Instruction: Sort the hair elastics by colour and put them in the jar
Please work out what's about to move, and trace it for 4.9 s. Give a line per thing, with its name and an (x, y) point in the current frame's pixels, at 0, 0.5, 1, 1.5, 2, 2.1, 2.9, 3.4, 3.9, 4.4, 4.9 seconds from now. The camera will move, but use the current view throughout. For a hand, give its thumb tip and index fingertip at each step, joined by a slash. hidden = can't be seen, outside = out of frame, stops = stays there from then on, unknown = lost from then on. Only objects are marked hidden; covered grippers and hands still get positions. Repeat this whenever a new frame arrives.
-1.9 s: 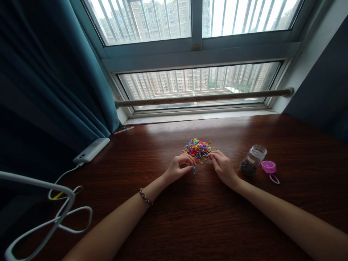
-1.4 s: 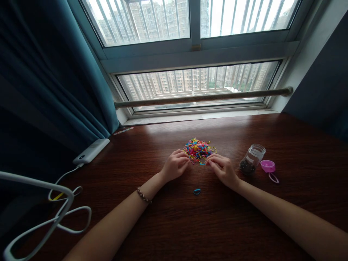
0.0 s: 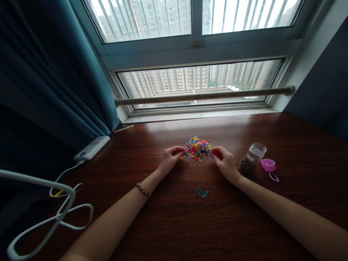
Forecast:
blue hair elastic: (210, 154) (195, 192) (195, 192) (195, 192) (195, 192) (195, 192) (195, 192) (195, 192) (195, 192) hidden hidden
blue hair elastic: (185, 151) (196, 164) (197, 195) (197, 195) (197, 195) (197, 195) (197, 195) (197, 195) (197, 195) (197, 195) hidden
blue hair elastic: hidden hidden hidden hidden hidden hidden (211, 153) (203, 166) (207, 202) stops
blue hair elastic: hidden hidden hidden hidden hidden hidden (183, 155) (182, 153) (182, 152) (198, 188) (198, 188)
left hand: (186, 153)/(186, 151) (195, 162)/(195, 163) (191, 159)/(193, 150) (191, 158)/(192, 149) (184, 152)/(184, 150) (184, 152)/(185, 149) (181, 153)/(184, 153) (180, 152)/(182, 151) (183, 151)/(181, 150) (194, 165)/(195, 169) (186, 156)/(186, 155)
right hand: (212, 155)/(211, 153) (211, 157)/(206, 157) (213, 157)/(206, 155) (215, 156)/(209, 153) (209, 160)/(206, 160) (209, 160)/(207, 161) (212, 155)/(210, 155) (205, 165)/(203, 166) (202, 174)/(200, 171) (209, 158)/(203, 151) (214, 153)/(208, 148)

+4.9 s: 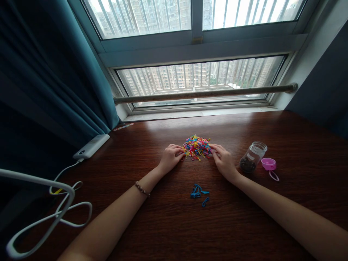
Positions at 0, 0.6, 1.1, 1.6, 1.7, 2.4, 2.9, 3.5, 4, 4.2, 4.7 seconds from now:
blue hair elastic: (208, 149) (199, 166) (198, 196) hidden hidden hidden hidden hidden hidden hidden hidden
blue hair elastic: hidden hidden (195, 172) (192, 174) (192, 175) (193, 181) (193, 181) (193, 181) (193, 181) hidden hidden
blue hair elastic: hidden hidden hidden hidden hidden hidden hidden (186, 154) (200, 175) (202, 179) (202, 179)
left hand: (185, 154)/(186, 154) (181, 150)/(181, 149) (197, 171)/(199, 169) (196, 169)/(198, 167) (197, 171)/(198, 170) (198, 167)/(200, 153) (195, 164)/(196, 152) (187, 156)/(188, 155) (198, 175)/(198, 176) (200, 180)/(199, 179) (195, 166)/(196, 166)
right hand: (214, 152)/(207, 146) (203, 166)/(201, 166) (211, 155)/(207, 154) (209, 157)/(203, 149) (208, 158)/(202, 149) (213, 153)/(207, 147) (214, 152)/(209, 147) (211, 155)/(206, 148) (212, 153)/(207, 149) (212, 152)/(209, 150) (211, 151)/(211, 152)

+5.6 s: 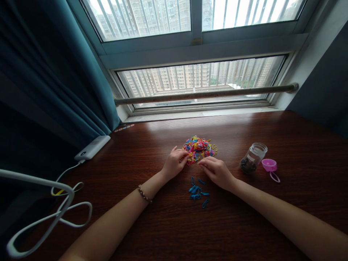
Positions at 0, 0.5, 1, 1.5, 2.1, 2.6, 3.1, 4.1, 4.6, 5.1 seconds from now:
blue hair elastic: hidden hidden hidden hidden (205, 160) (197, 185) hidden hidden hidden hidden
blue hair elastic: hidden hidden hidden hidden (183, 152) (186, 151) (193, 168) hidden hidden hidden
blue hair elastic: hidden hidden hidden hidden hidden hidden hidden (201, 160) (197, 169) (192, 180)
left hand: (189, 157)/(190, 156) (192, 162)/(198, 154) (191, 159)/(191, 160) (191, 161)/(195, 158) (184, 153)/(185, 152) (185, 153)/(185, 151) (194, 166)/(195, 164) (186, 154)/(189, 149) stops
right hand: (202, 168)/(197, 167) (200, 167)/(197, 160) (207, 159)/(201, 155) (208, 157)/(202, 156) (206, 160)/(206, 161) (203, 166)/(201, 165) (213, 157)/(210, 154) (206, 162)/(203, 161) (203, 169)/(199, 170) (198, 192)/(194, 186)

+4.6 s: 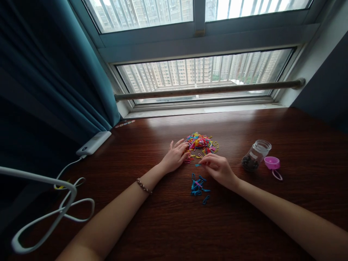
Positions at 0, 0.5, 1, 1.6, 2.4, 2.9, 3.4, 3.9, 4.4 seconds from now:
pink hair elastic: (198, 185) (198, 182) (196, 174) (203, 157) hidden hidden hidden hidden hidden
blue hair elastic: (197, 165) (193, 176) (193, 176) (193, 176) hidden hidden hidden hidden hidden
left hand: (189, 153)/(191, 147) (187, 152)/(190, 148) (182, 148)/(183, 147) (182, 147)/(183, 148) (201, 180)/(203, 182) (183, 150)/(188, 144) (184, 152)/(189, 150) stops
right hand: (203, 166)/(200, 166) (198, 189)/(195, 183) (199, 176)/(195, 175) (204, 159)/(203, 156) (209, 157)/(201, 154) (207, 158)/(206, 159) (213, 150)/(211, 151) (205, 164)/(203, 165) (216, 150)/(214, 149)

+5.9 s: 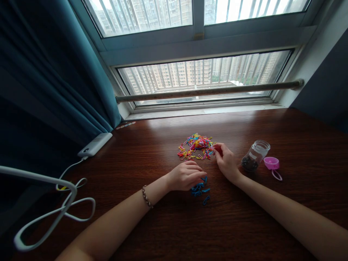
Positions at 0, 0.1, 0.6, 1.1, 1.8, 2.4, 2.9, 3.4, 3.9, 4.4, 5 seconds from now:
blue hair elastic: (213, 149) (210, 151) (199, 167) hidden hidden hidden hidden hidden hidden hidden hidden
blue hair elastic: hidden hidden hidden hidden hidden (184, 148) (205, 177) (206, 180) hidden hidden hidden
left hand: (201, 180)/(207, 177) (195, 168)/(199, 165) (189, 152)/(190, 145) (188, 151)/(187, 144) (188, 150)/(185, 142) (185, 150)/(185, 149) (201, 178)/(206, 178) (200, 180)/(206, 181) (202, 186)/(208, 187) (192, 160)/(195, 156) (190, 155)/(193, 148)
right hand: (215, 151)/(213, 147) (212, 153)/(210, 150) (201, 167)/(199, 169) (202, 168)/(199, 170) (202, 168)/(199, 170) (214, 155)/(208, 150) (213, 156)/(207, 155) (214, 155)/(210, 151) (215, 155)/(208, 154) (209, 157)/(206, 156) (203, 159)/(198, 155)

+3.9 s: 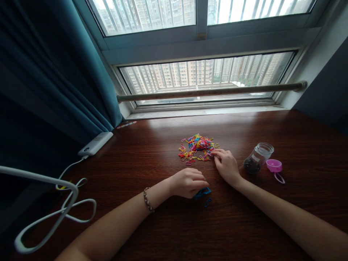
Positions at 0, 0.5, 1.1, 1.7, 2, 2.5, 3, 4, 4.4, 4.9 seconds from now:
left hand: (204, 188)/(209, 189) (194, 161)/(197, 157) (192, 156)/(194, 149) (188, 153)/(189, 154) (191, 157)/(193, 156) (203, 187)/(204, 186) (202, 186)/(204, 185) (194, 154)/(194, 149) (190, 151)/(191, 149) (185, 147)/(186, 145)
right hand: (216, 157)/(210, 155) (211, 158)/(208, 158) (205, 161)/(199, 156) (202, 161)/(200, 153) (203, 161)/(199, 155) (204, 161)/(199, 157) (211, 156)/(210, 165) (198, 143)/(194, 142) (205, 136)/(200, 136) (208, 137)/(202, 145)

